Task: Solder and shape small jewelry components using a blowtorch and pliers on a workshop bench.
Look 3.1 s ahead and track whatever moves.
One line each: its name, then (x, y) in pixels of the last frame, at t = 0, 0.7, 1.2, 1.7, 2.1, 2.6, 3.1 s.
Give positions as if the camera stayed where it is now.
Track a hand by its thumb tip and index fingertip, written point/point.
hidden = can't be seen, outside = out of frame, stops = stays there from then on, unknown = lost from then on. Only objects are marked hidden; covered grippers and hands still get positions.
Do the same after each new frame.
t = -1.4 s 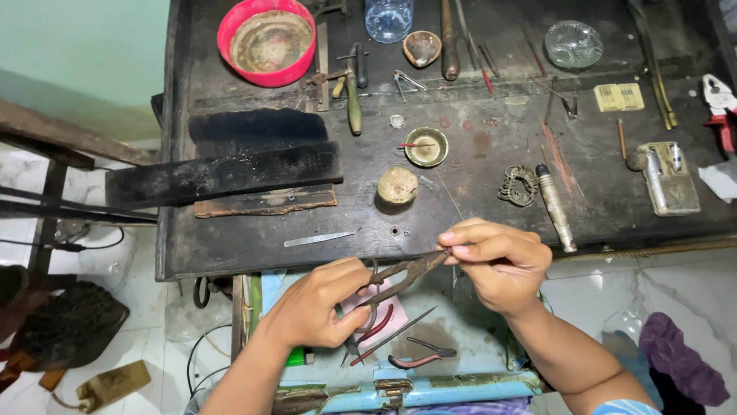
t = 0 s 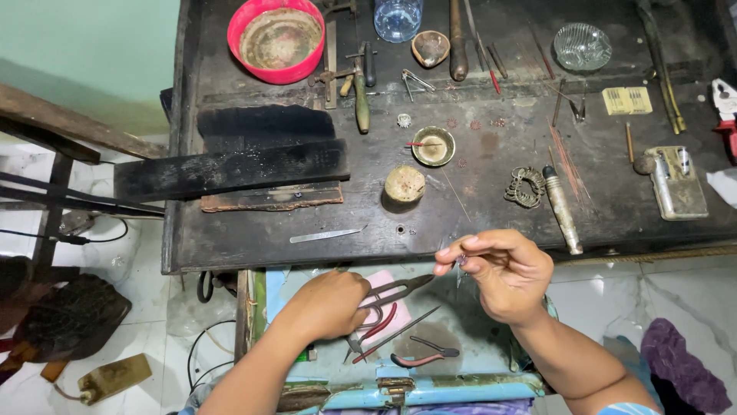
dark metal shears with loop handles: (395, 290) (389, 290) (389, 290) (389, 290) (389, 290) (396, 306) (415, 269)
small metal jewelry piece: (461, 259) (451, 249) (434, 226) (416, 229) (452, 230) (483, 211) (469, 223)
left hand: (364, 313)/(353, 303) (376, 281)/(372, 282) (339, 244)/(342, 238) (364, 298)/(363, 293) (359, 310)/(356, 304) (366, 334)/(359, 325) (393, 307)/(381, 299)
right hand: (468, 265)/(470, 247) (455, 251)/(452, 243) (437, 230)/(431, 221) (417, 232)/(412, 227) (456, 230)/(458, 217) (487, 216)/(486, 209) (472, 228)/(478, 219)

